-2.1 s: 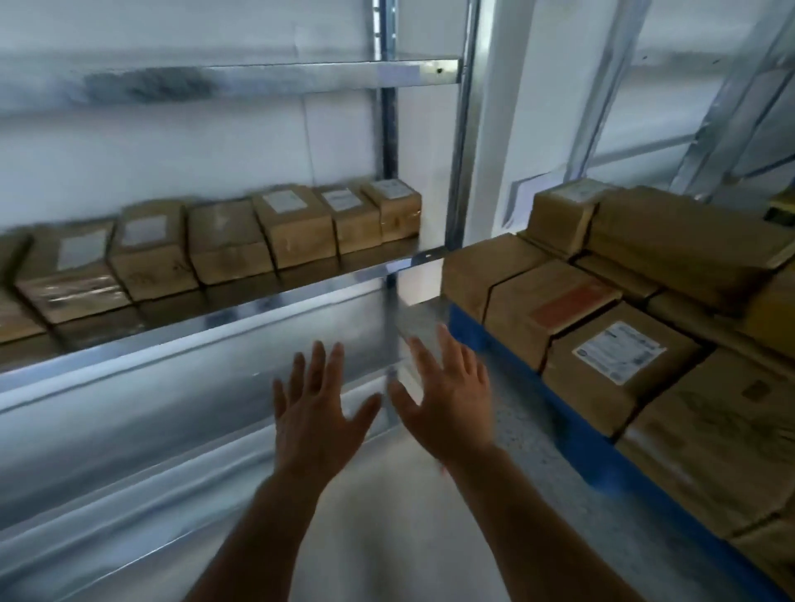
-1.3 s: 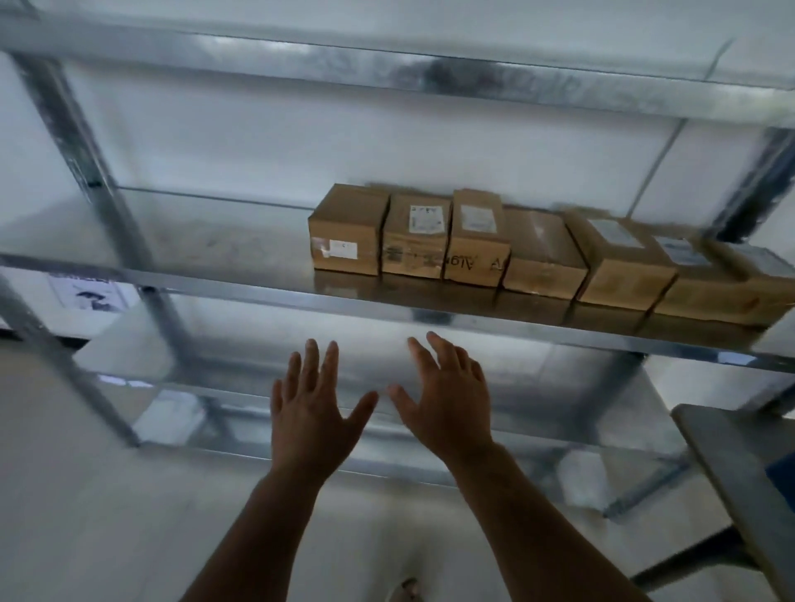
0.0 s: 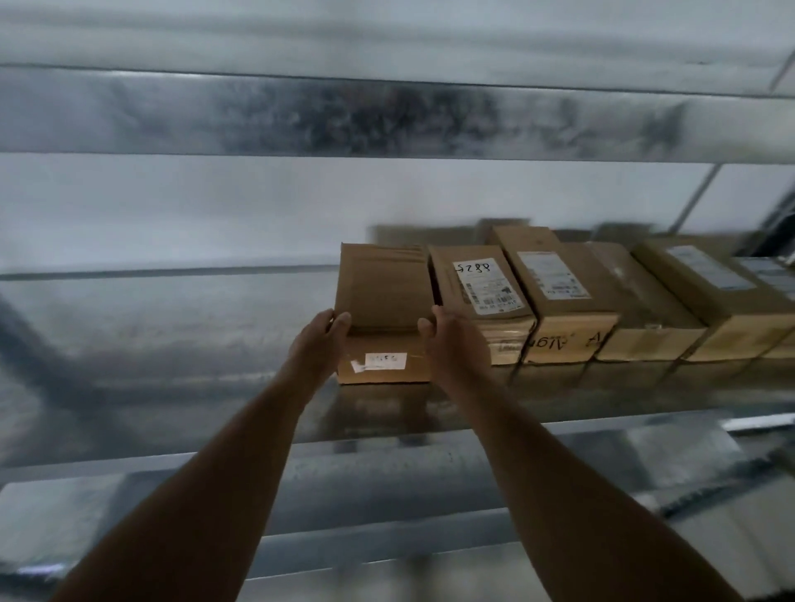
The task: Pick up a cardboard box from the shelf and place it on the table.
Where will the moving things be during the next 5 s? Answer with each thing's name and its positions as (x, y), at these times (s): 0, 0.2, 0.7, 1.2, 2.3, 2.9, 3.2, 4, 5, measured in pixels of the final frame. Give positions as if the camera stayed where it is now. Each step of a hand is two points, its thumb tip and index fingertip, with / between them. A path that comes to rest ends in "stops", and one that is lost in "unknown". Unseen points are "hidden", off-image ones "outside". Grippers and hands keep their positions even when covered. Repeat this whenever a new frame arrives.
plain cardboard box with small white sticker: (385, 310) (380, 326) (383, 321) (426, 378) outside hidden hidden hidden hidden
left hand: (346, 311)/(348, 320) (334, 329)/(317, 316) (328, 387)/(322, 330) (382, 493)/(372, 411) outside unknown
right hand: (423, 314)/(434, 309) (413, 328)/(420, 327) (408, 389)/(419, 333) (487, 500)/(503, 415) unknown

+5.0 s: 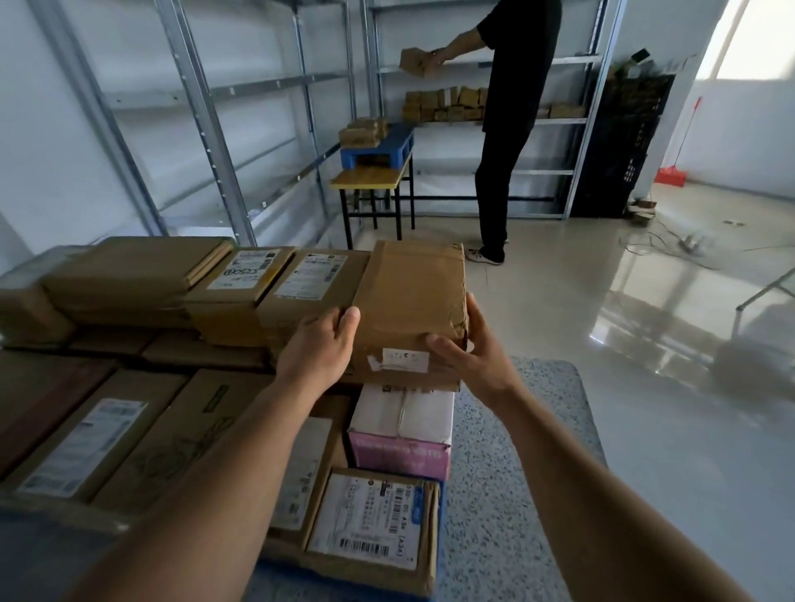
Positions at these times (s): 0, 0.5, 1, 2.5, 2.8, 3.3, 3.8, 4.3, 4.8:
plain cardboard box with small white sticker: (410, 313) (413, 322) (407, 324) (300, 413) hidden hidden hidden hidden hidden
left hand: (352, 305)/(342, 310) (357, 311)/(348, 294) (349, 311)/(345, 295) outside outside unknown
right hand: (424, 336)/(446, 286) (428, 336)/(462, 290) (454, 317)/(431, 322) outside outside unknown

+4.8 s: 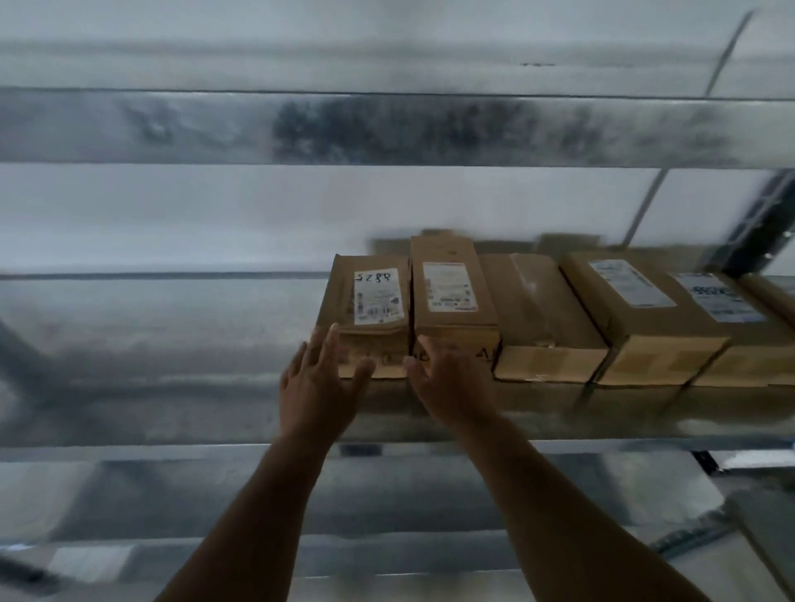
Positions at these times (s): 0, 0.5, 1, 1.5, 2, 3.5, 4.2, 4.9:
cardboard box with Chinese print and 8825 label: (368, 313) (346, 316) (334, 317) (320, 353) (319, 370) outside outside outside
left hand: (370, 359)/(336, 322) (305, 304)/(307, 307) (290, 358)/(301, 323) (225, 310)/(284, 337) (247, 332)/(275, 348) outside outside outside
right hand: (406, 354)/(418, 343) (373, 326)/(379, 334) (357, 362)/(359, 328) (397, 301)/(361, 330) (369, 337)/(356, 351) outside outside outside

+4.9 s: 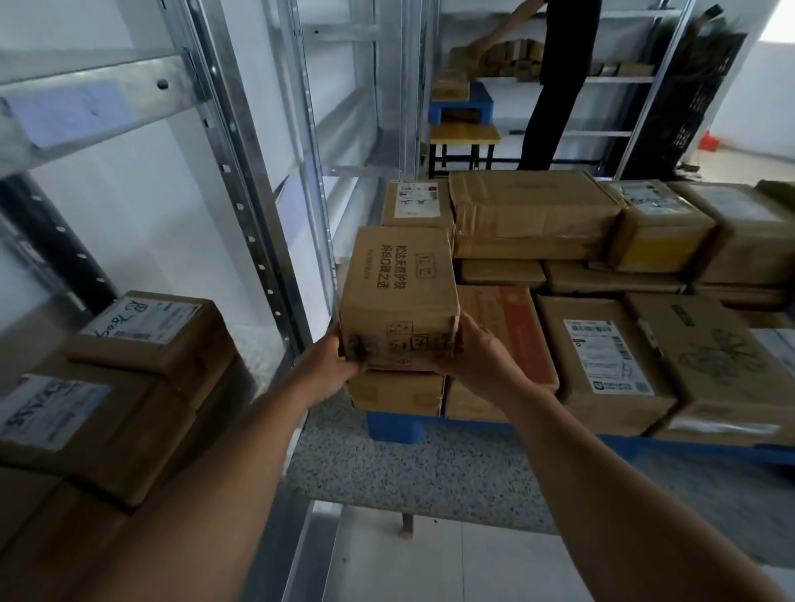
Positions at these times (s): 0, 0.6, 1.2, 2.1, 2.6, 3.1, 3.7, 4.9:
long narrow cardboard box with shipping label: outside outside outside outside hidden hidden outside (530, 300)
left hand: (373, 361)/(364, 323) (358, 381)/(312, 339) (141, 596)/(36, 555) unknown
right hand: (422, 359)/(440, 304) (444, 382)/(458, 376) (200, 538)/(210, 493) unknown

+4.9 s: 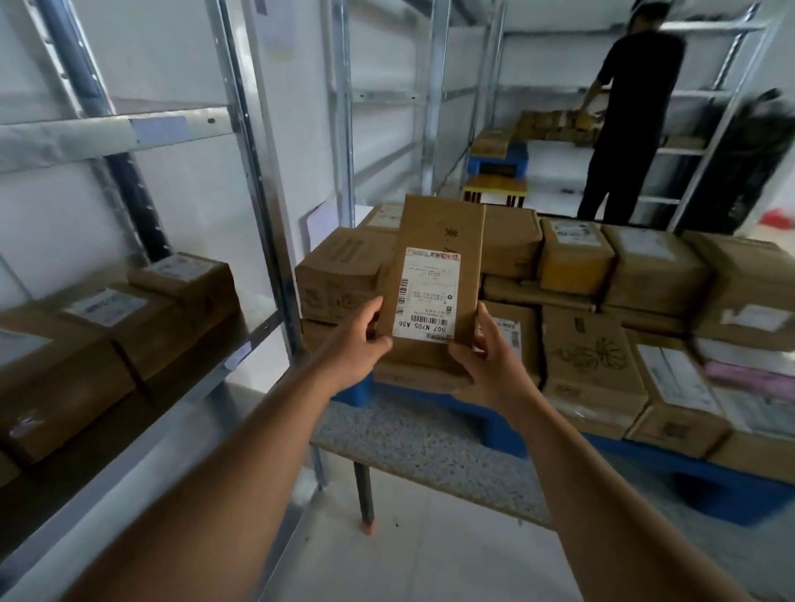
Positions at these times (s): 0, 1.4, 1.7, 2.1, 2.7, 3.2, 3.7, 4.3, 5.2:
left hand: (393, 336)/(383, 290) (379, 296)/(381, 261) (377, 296)/(379, 261) (374, 285)/(367, 248) (270, 402)/(233, 378) (95, 523)/outside outside outside outside
right hand: (448, 346)/(459, 295) (419, 327)/(452, 285) (422, 328)/(458, 287) (441, 299)/(472, 261) (306, 386)/(308, 384) (114, 504)/(128, 431) outside outside outside

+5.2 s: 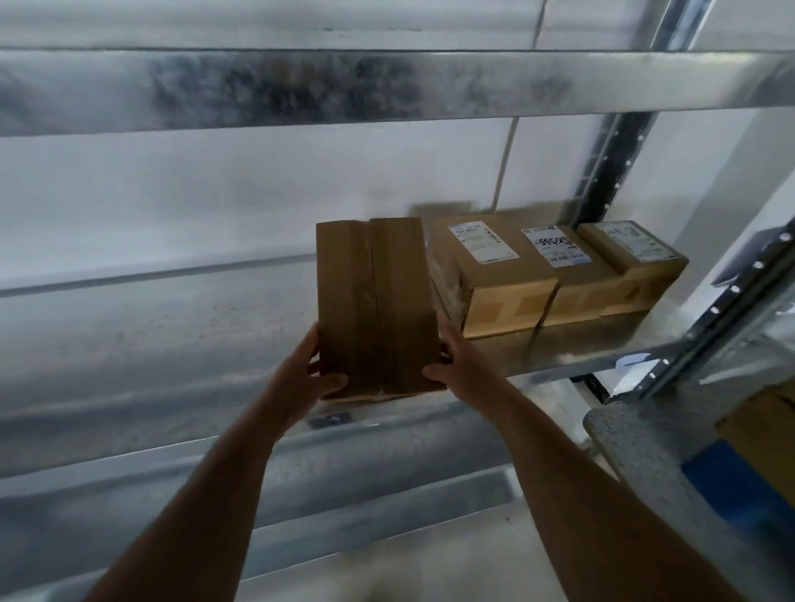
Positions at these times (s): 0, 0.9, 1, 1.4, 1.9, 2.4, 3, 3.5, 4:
cardboard box with taped centre seam: (376, 308) (750, 447) outside outside hidden outside outside outside outside
left hand: (346, 377)/(335, 319) (658, 585)/(611, 438) outside/(741, 473) outside outside outside outside outside outside
right hand: (421, 369)/(436, 307) outside outside unknown

